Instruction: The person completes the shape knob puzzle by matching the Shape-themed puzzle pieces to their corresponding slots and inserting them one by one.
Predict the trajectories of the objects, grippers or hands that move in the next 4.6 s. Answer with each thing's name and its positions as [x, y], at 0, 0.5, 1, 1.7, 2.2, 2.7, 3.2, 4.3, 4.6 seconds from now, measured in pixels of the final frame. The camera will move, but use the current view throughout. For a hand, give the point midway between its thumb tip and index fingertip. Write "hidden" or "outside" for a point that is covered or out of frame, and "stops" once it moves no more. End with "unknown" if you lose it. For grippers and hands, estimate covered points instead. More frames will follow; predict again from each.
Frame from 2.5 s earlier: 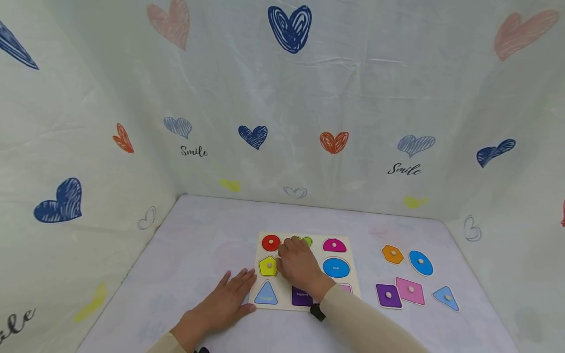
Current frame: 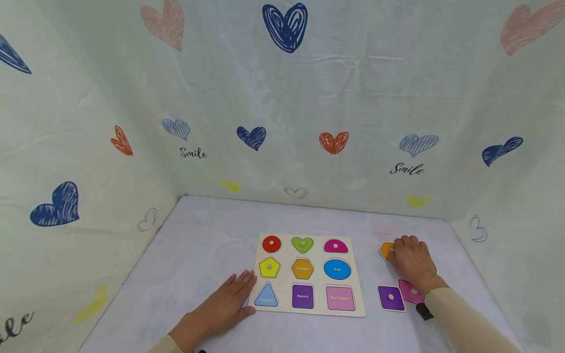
orange hexagon puzzle piece: [391, 252] [386, 251] [371, 252] [332, 258] [311, 265] [303, 267] stops
right hand: [395, 255] [390, 253] [373, 254] [333, 259] [313, 265] [303, 268] [303, 268] [302, 269] [307, 266]

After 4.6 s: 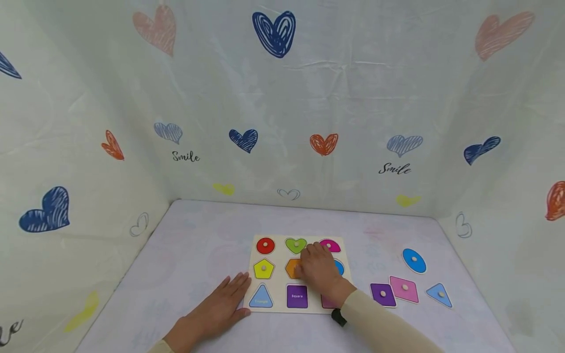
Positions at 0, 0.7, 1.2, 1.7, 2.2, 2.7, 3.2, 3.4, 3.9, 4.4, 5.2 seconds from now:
blue oval puzzle piece: [414, 260] [414, 260] [414, 260] [415, 260] [414, 259] [410, 259] [404, 257] [397, 254] [381, 251] [365, 253] [339, 261]
right hand: [300, 267] [349, 253] [387, 255] [418, 263] [419, 265] [416, 265] [409, 261] [402, 258] [386, 256] [367, 256] [340, 265]

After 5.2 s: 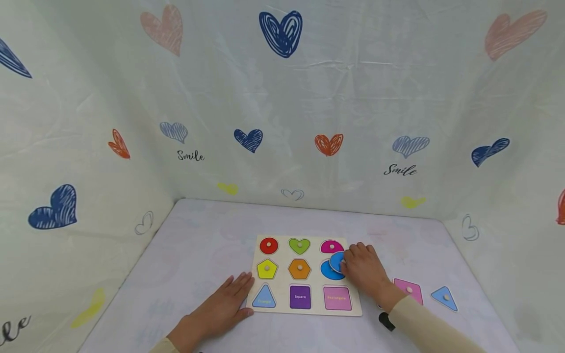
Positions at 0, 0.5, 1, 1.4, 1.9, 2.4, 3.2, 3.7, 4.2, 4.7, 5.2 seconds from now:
blue oval puzzle piece: [343, 262] [335, 267] stops
right hand: [344, 266] [336, 271] [334, 272] [334, 271] [333, 272] [333, 272] [338, 270] [357, 274] [384, 288] [390, 298] [403, 301]

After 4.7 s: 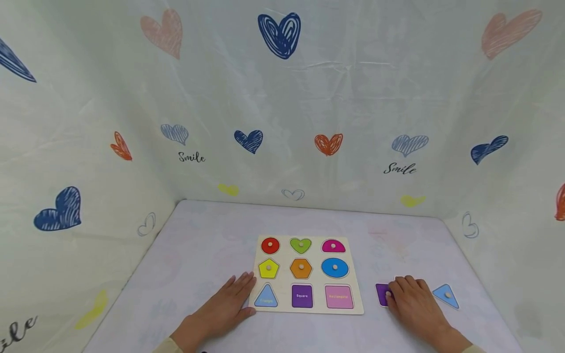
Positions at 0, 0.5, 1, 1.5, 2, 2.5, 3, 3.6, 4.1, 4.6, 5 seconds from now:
light blue triangle puzzle piece: [447, 294] [447, 294] [447, 294] [445, 292] [441, 289] [420, 277] [382, 267] [341, 268] [308, 276] [281, 288] [267, 294]
right hand: [391, 297] [405, 299] [444, 300] [455, 301] [451, 299] [430, 281] [389, 271] [345, 273] [312, 280] [281, 289] [267, 292]

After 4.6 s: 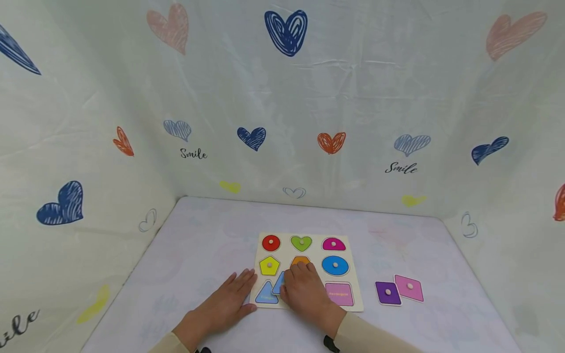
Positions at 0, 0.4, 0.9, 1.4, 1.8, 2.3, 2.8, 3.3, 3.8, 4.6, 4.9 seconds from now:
light blue triangle puzzle piece: [282, 285] [268, 291] stops
right hand: [282, 286] [268, 289] [265, 291] [263, 293] [263, 294] [275, 284] [305, 278] [339, 280] [382, 289] [394, 299] [394, 298]

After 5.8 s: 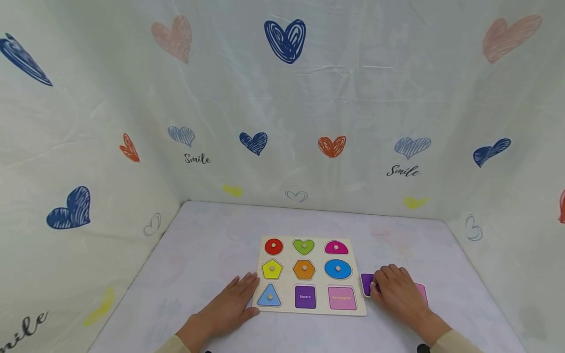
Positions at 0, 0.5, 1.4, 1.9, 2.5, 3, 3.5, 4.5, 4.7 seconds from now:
purple square puzzle piece: [373, 285] [352, 284] [312, 291] [305, 295] stops
right hand: [376, 288] [354, 287] [314, 291] [305, 296] [303, 296] [303, 297] [304, 297] [329, 280] [342, 276]

